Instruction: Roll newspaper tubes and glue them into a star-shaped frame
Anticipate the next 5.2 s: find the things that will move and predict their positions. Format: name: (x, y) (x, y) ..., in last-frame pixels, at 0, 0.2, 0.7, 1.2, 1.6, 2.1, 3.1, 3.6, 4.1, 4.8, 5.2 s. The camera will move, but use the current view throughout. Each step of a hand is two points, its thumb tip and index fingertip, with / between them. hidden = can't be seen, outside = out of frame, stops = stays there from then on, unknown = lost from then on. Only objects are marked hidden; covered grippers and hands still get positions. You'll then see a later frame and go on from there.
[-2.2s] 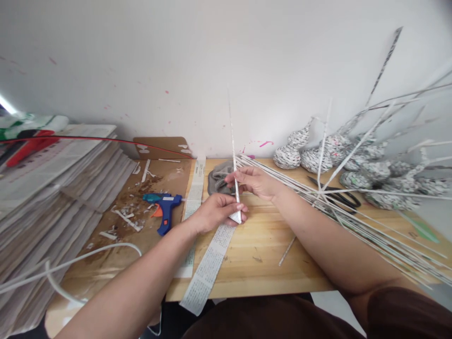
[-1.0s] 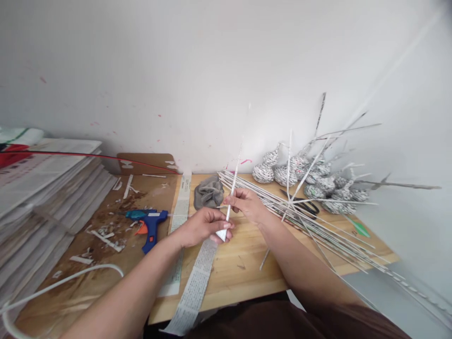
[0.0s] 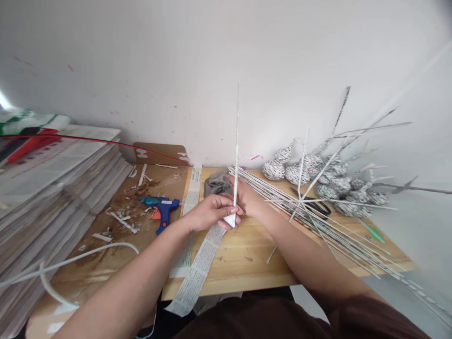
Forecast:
newspaper strip rolled into a tube: (235, 188) (233, 188) (231, 184) (237, 186) (239, 179) (243, 171) (244, 161) (249, 148) (250, 144) (253, 133) (258, 135)
right hand: (222, 190)/(223, 184) (214, 186)/(222, 188) (233, 170)/(221, 180) (235, 186)/(230, 190) (233, 193)/(231, 194) (236, 190)/(237, 193) (236, 194)/(232, 194) (236, 194)/(235, 192) (235, 196)/(228, 197) (235, 194)/(232, 195) (237, 190)/(237, 189)

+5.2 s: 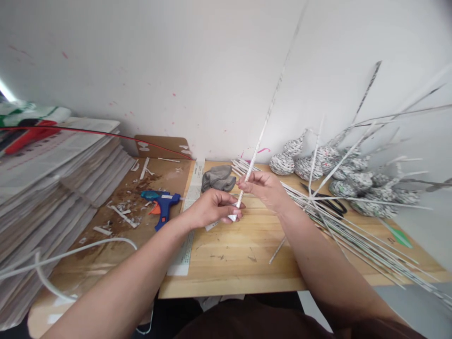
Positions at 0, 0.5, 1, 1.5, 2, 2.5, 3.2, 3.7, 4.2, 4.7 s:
newspaper strip rolled into a tube: (266, 122) (261, 120) (264, 119) (259, 120) (271, 121) (265, 122) (268, 121) (301, 137) (303, 167) (270, 188)
left hand: (243, 211)/(244, 209) (243, 213)/(242, 214) (242, 212)/(243, 212) (243, 218)/(246, 215) (244, 218)/(246, 216) (244, 218)/(249, 216) (244, 216)/(248, 213) (236, 200)/(236, 198) (228, 182)/(224, 180) (214, 173)/(214, 172)
right hand: (240, 185)/(240, 184) (238, 191)/(232, 190) (236, 192)/(233, 195) (238, 196)/(242, 198) (240, 195)/(240, 197) (242, 195)/(240, 195) (239, 190)/(241, 192) (242, 180)/(250, 186) (248, 170)/(251, 180) (241, 175)/(236, 181)

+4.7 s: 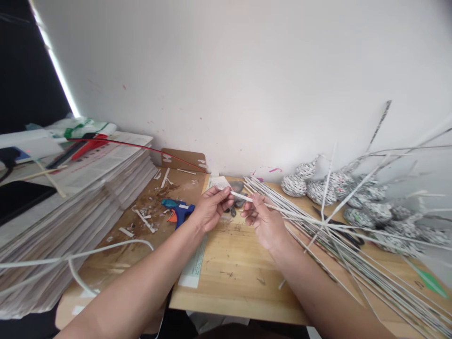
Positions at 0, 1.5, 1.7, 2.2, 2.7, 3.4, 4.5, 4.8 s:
newspaper strip rolled into a tube: (282, 210) (251, 291) (251, 293) (240, 320) (231, 318) (233, 318) (257, 328) (255, 318)
left hand: (230, 190)/(230, 189) (194, 220)/(195, 221) (178, 225)/(181, 233) (169, 234)/(172, 240) (132, 236)/(135, 239) (135, 233)/(143, 236) (130, 220)/(143, 225) (130, 218)/(145, 225)
right hand: (255, 195)/(250, 200) (234, 265)/(224, 277) (238, 290)/(235, 292) (233, 321)/(238, 329) (295, 334)/outside (307, 294)/(303, 293) (284, 335)/outside outside

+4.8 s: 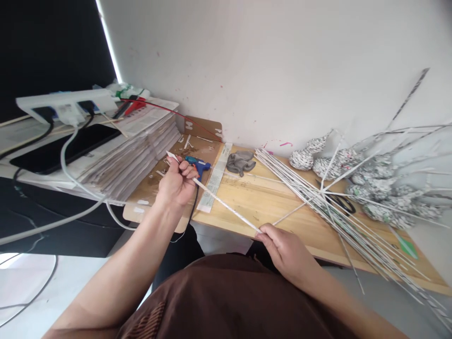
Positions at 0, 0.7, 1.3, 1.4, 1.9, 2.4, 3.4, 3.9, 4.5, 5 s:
newspaper strip rolled into a tube: (247, 222) (245, 227) (243, 225) (240, 224) (244, 224) (241, 216) (233, 221) (232, 220) stops
left hand: (169, 155)/(179, 159) (171, 154)/(179, 160) (165, 154)/(175, 159) (162, 154)/(172, 160) (160, 151)/(169, 157) (162, 156)/(171, 162) (169, 161)/(175, 164) (169, 160)/(176, 164) (172, 160)/(180, 167) (174, 159)/(182, 167)
right hand: (261, 237)/(261, 243) (260, 232)/(263, 257) (258, 235)/(255, 264) (258, 237)/(254, 257) (267, 234)/(262, 259) (251, 225)/(251, 230) (239, 225)/(238, 239) (233, 225)/(233, 235) (224, 212)/(226, 223) (217, 205)/(218, 220)

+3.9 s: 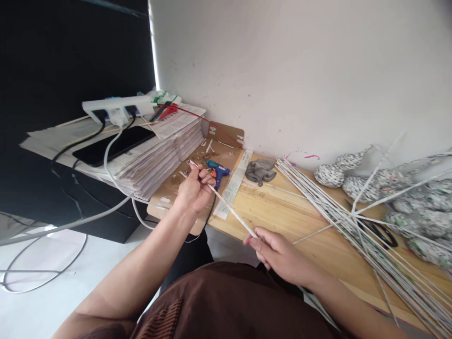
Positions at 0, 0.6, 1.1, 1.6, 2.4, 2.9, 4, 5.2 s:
left hand: (194, 163)/(200, 168) (197, 163)/(204, 171) (199, 163)/(207, 172) (200, 166)/(208, 174) (200, 165)/(208, 174) (201, 165)/(208, 175) (203, 166)/(214, 175) (196, 159)/(206, 169)
right hand: (252, 237)/(250, 248) (243, 223)/(243, 234) (237, 214)/(236, 230) (232, 210)/(230, 225) (227, 208)/(229, 216) (230, 203)/(228, 217) (225, 204)/(227, 207) (238, 208)/(233, 224)

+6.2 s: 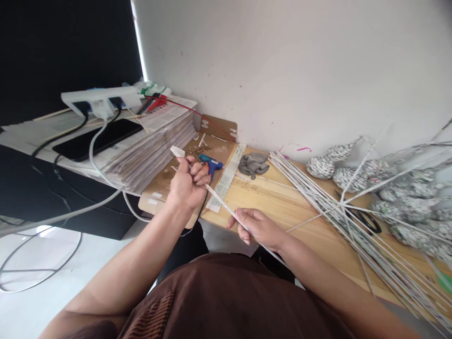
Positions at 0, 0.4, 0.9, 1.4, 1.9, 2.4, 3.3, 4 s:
newspaper strip rolled into a tube: (239, 219) (241, 222) (237, 221) (238, 219) (237, 222) (232, 216) (235, 211) (236, 212)
left hand: (180, 153)/(191, 161) (185, 155)/(199, 162) (192, 156)/(205, 164) (192, 158)/(206, 165) (186, 154)/(199, 162) (177, 153)/(190, 161) (168, 154)/(177, 160) (175, 152)/(186, 161)
right hand: (237, 211)/(233, 230) (234, 203)/(222, 221) (221, 195)/(219, 208) (218, 192)/(218, 208) (222, 203)/(220, 215) (228, 208)/(223, 222) (246, 215)/(242, 232) (239, 219)/(240, 229)

